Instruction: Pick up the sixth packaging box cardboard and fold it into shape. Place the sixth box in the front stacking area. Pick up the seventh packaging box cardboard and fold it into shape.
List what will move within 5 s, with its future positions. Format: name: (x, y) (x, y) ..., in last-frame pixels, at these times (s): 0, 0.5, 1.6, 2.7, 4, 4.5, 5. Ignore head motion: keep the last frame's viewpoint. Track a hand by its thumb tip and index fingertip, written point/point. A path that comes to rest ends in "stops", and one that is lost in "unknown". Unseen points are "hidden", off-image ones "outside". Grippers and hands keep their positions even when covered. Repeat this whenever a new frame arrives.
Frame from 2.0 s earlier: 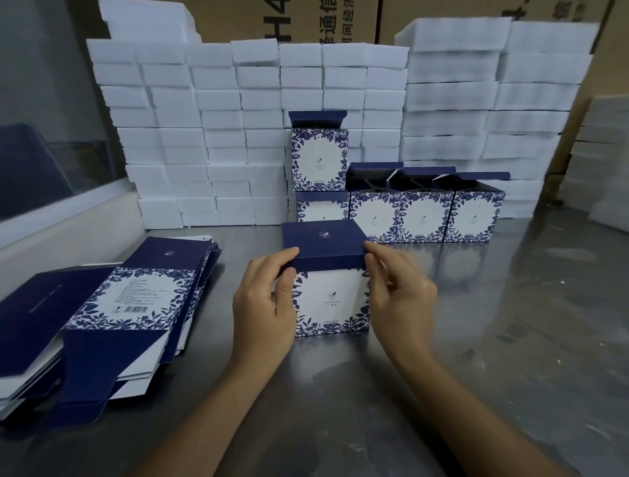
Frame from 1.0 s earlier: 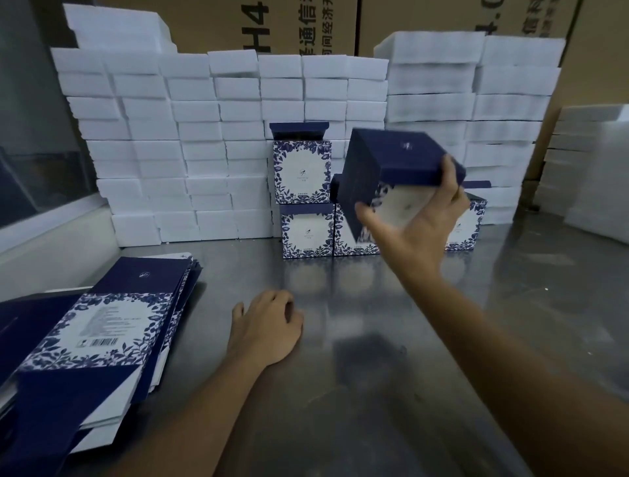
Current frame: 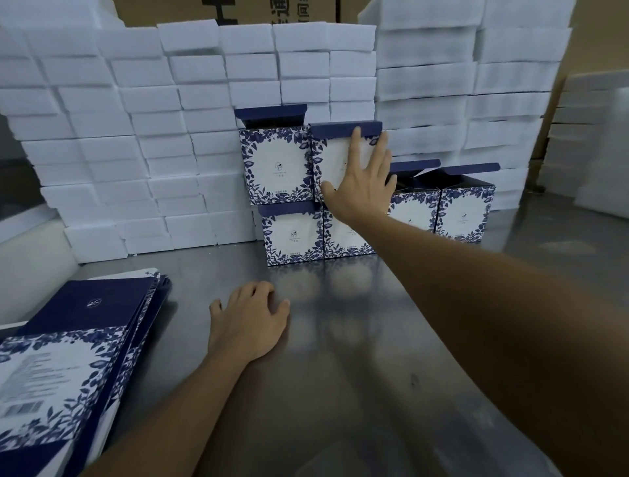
navy floral folding box cardboard: (49, 384) (49, 384) (49, 384) (97, 313) (325, 304) (286, 268) (256, 271)
left hand: (285, 296)/(273, 291) (284, 296)/(272, 294) (161, 336)/(127, 324) (200, 353)/(205, 280) (236, 370)/(245, 310) (247, 349)/(257, 333) (249, 312)/(263, 299)
right hand: (324, 181)/(359, 129) (311, 266)/(325, 252) (335, 317)/(337, 337) (316, 309)/(312, 323) (407, 291)/(392, 292) (328, 283)/(350, 229) (267, 366)/(288, 262)

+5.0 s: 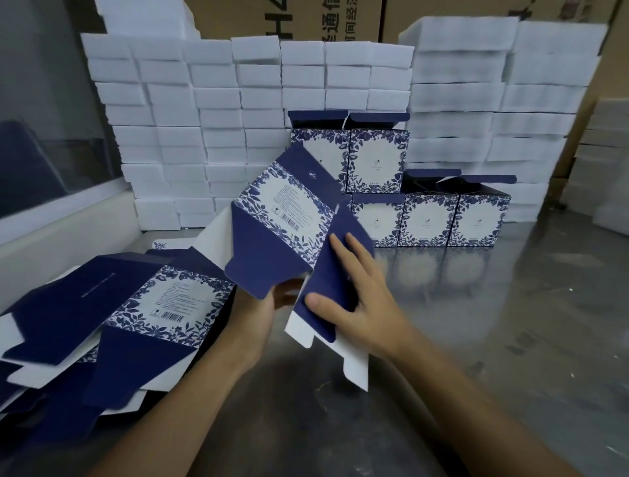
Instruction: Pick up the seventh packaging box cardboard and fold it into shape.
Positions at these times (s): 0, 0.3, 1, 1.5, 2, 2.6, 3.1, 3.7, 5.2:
navy floral folding box cardboard: (293, 246) (279, 246) (299, 253) (294, 245) (326, 250) (314, 245) (312, 238) (317, 241) (334, 265)
left hand: (292, 269)/(303, 262) (273, 269)/(273, 275) (250, 241)/(258, 270) (237, 241)/(241, 275) (275, 254)/(281, 285) (278, 263)/(287, 289) (287, 268)/(299, 290) (292, 272)/(298, 277) (299, 286)/(298, 273)
right hand: (310, 298)/(327, 233) (286, 340)/(329, 226) (376, 238)/(354, 249) (373, 281)/(352, 242) (348, 259)/(352, 266) (364, 249)/(379, 275) (316, 274)/(321, 319) (338, 262)/(334, 307) (357, 258)/(374, 247)

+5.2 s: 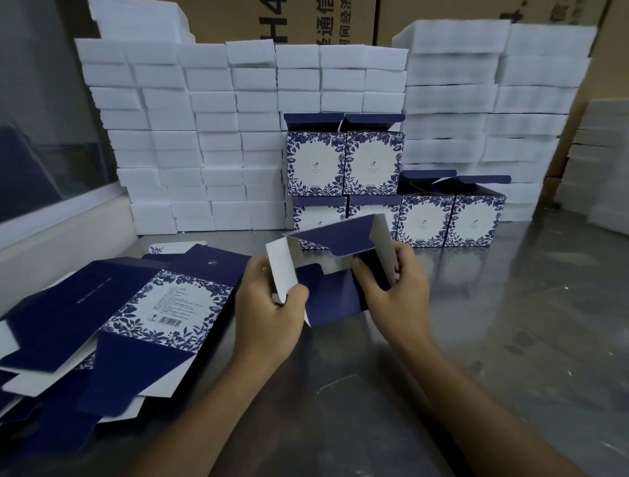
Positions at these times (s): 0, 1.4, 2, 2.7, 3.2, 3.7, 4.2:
navy floral folding box cardboard: (332, 268) (322, 271) (311, 271) (304, 266) (297, 265) (315, 272) (323, 283)
left hand: (298, 289)/(296, 276) (294, 255)/(289, 275) (276, 247)/(276, 277) (255, 239)/(255, 280) (247, 232)/(248, 274) (275, 239)/(267, 276) (268, 249)/(286, 242)
right hand: (355, 261)/(372, 248) (362, 251)/(360, 255) (355, 260)/(348, 250) (354, 262)/(353, 254) (350, 266)/(353, 245) (338, 263)/(354, 211) (354, 248)/(353, 243)

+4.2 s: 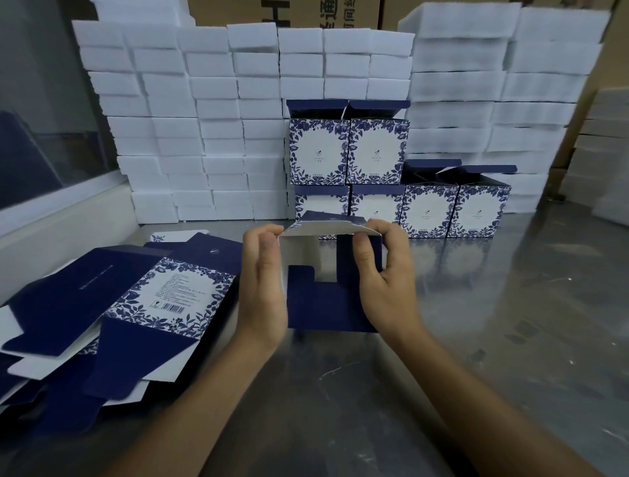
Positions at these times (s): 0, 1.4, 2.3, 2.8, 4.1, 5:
navy floral folding box cardboard: (326, 270) (330, 276) (356, 255) (365, 250) (327, 269) (329, 262)
left hand: (271, 235)/(290, 229) (282, 242)/(273, 274) (308, 264)/(292, 296) (309, 267)/(302, 288) (285, 246)/(288, 218) (301, 256)/(304, 252)
right hand: (358, 235)/(357, 231) (356, 229)/(357, 239) (402, 217)/(401, 244) (419, 215)/(413, 242) (354, 241)/(348, 234) (321, 262)/(327, 253)

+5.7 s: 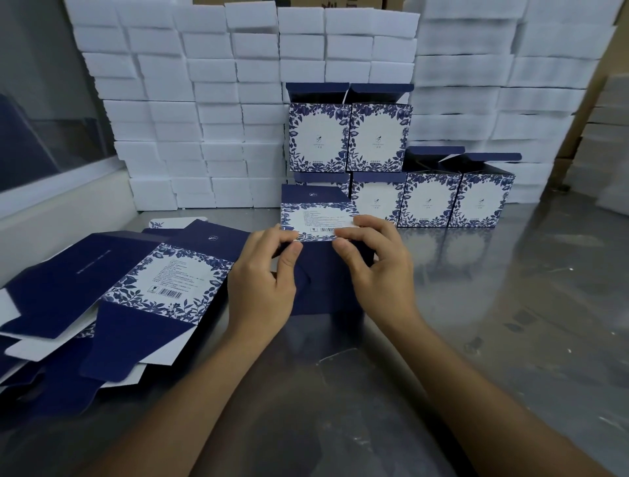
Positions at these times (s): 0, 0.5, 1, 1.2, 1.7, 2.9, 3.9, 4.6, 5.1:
navy floral folding box cardboard: (319, 251) (319, 249) (316, 247) (316, 250) (319, 250) (314, 247) (333, 242) stops
left hand: (294, 240)/(294, 236) (292, 243)/(285, 231) (307, 283)/(279, 223) (303, 277)/(278, 229) (307, 274)/(277, 227) (297, 260)/(262, 226) (332, 294)/(293, 253) (325, 305)/(275, 203) (323, 301)/(275, 207)
right hand: (338, 242)/(338, 235) (349, 237)/(343, 233) (331, 279)/(347, 218) (332, 275)/(346, 225) (323, 260)/(348, 228) (353, 275)/(357, 249) (373, 221)/(352, 229) (375, 232)/(363, 280) (353, 243)/(361, 287)

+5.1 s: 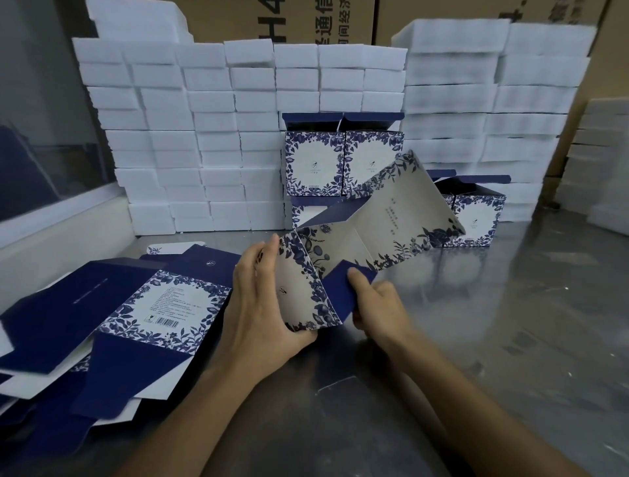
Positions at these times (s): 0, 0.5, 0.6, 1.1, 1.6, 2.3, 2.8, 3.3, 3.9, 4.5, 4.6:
navy floral folding box cardboard: (332, 266) (319, 260) (315, 260) (313, 260) (318, 264) (306, 276) (307, 271) (303, 271) (302, 272) (305, 272) (307, 273)
left hand: (321, 328)/(273, 235) (313, 317)/(263, 233) (312, 318)/(258, 233) (313, 314)/(253, 235) (300, 278)/(269, 240) (267, 261)/(251, 273) (278, 269)/(265, 311) (269, 276)/(281, 295) (243, 268)/(232, 298) (245, 259)/(238, 264) (248, 255)/(255, 270)
right hand: (350, 268)/(359, 313) (321, 278)/(337, 319) (320, 285)/(330, 315) (322, 270)/(309, 330) (374, 240)/(345, 246) (361, 242)/(329, 250) (339, 244)/(338, 239) (332, 258)/(342, 230) (341, 250)/(347, 264) (349, 248)/(342, 247) (347, 245)/(345, 248)

